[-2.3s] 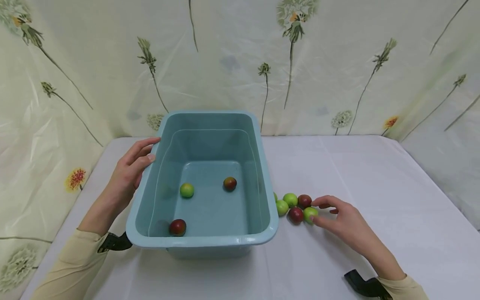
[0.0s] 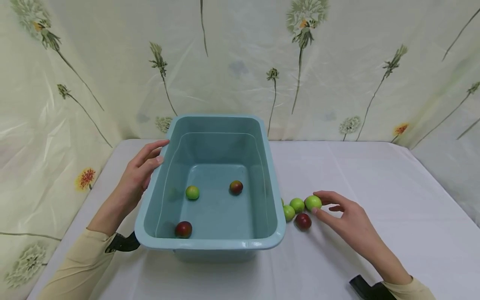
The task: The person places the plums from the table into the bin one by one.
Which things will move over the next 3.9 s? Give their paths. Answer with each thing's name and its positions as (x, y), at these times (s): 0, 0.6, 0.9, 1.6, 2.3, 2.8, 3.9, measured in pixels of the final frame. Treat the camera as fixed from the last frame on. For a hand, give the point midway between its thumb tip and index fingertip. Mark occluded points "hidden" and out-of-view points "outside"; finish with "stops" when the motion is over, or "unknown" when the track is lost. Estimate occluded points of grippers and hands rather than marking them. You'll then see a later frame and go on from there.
green plum: (313, 203) (301, 190) (296, 184) (290, 164) (272, 144) (254, 141) (217, 157)
right hand: (318, 200) (308, 188) (303, 182) (297, 162) (281, 145) (263, 142) (228, 159)

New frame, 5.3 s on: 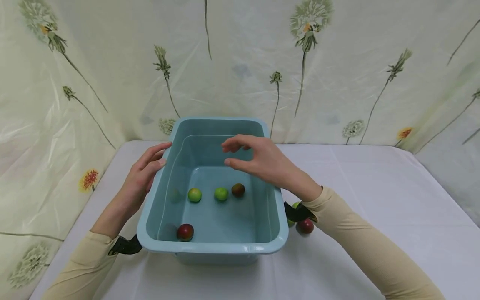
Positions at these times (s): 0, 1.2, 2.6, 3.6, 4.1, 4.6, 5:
right hand: (234, 156) (278, 155) (319, 190) (321, 201) (320, 205) (322, 204) (321, 200)

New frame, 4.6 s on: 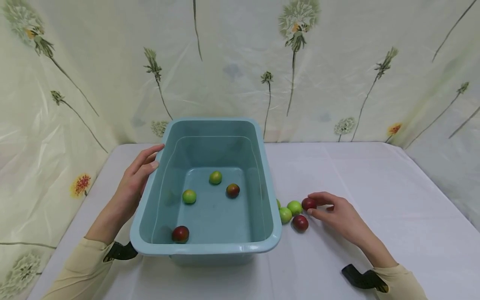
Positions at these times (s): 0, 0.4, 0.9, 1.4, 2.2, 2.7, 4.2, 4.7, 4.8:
dark red plum: (309, 204) (309, 201) (307, 199) (301, 192) (290, 172) (286, 159) (240, 146) (220, 157) (215, 160)
right hand: (315, 201) (314, 198) (311, 196) (306, 189) (297, 171) (294, 158) (253, 148) (233, 158) (229, 162)

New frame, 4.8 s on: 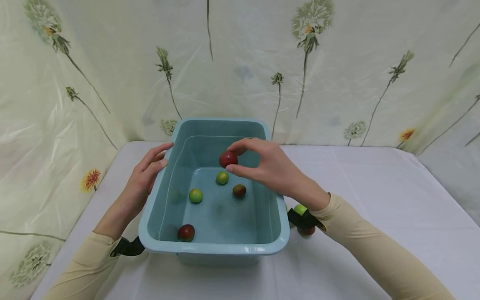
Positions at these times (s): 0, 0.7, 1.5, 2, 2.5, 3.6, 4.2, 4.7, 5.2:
dark red plum: (229, 160) (228, 171) (230, 199) stops
right hand: (238, 163) (237, 172) (239, 164) (248, 157) (274, 154) (309, 178) (316, 198) (317, 212) (313, 223)

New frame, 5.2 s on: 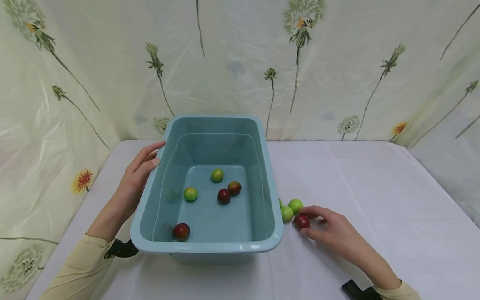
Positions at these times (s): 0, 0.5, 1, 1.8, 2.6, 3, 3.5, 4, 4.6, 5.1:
red plum with a greenish patch: (301, 223) (302, 223) (303, 219) (304, 206) (296, 192) (294, 183) (290, 170) (289, 159) (282, 150) (278, 144)
right hand: (307, 218) (308, 219) (309, 216) (309, 203) (302, 189) (301, 181) (298, 169) (297, 159) (291, 151) (287, 145)

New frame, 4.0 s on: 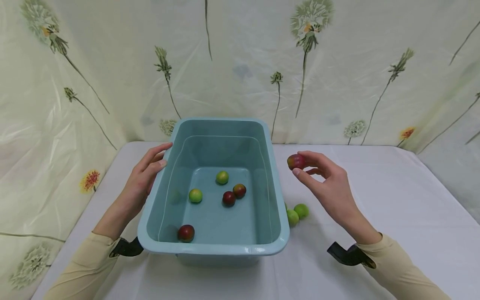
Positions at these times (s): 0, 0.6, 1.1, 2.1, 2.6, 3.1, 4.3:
red plum with a greenish patch: (295, 163) (289, 153) (285, 147) (271, 141) (260, 141) (246, 143) (226, 171)
right hand: (304, 162) (297, 154) (293, 148) (280, 142) (269, 143) (255, 145) (235, 172)

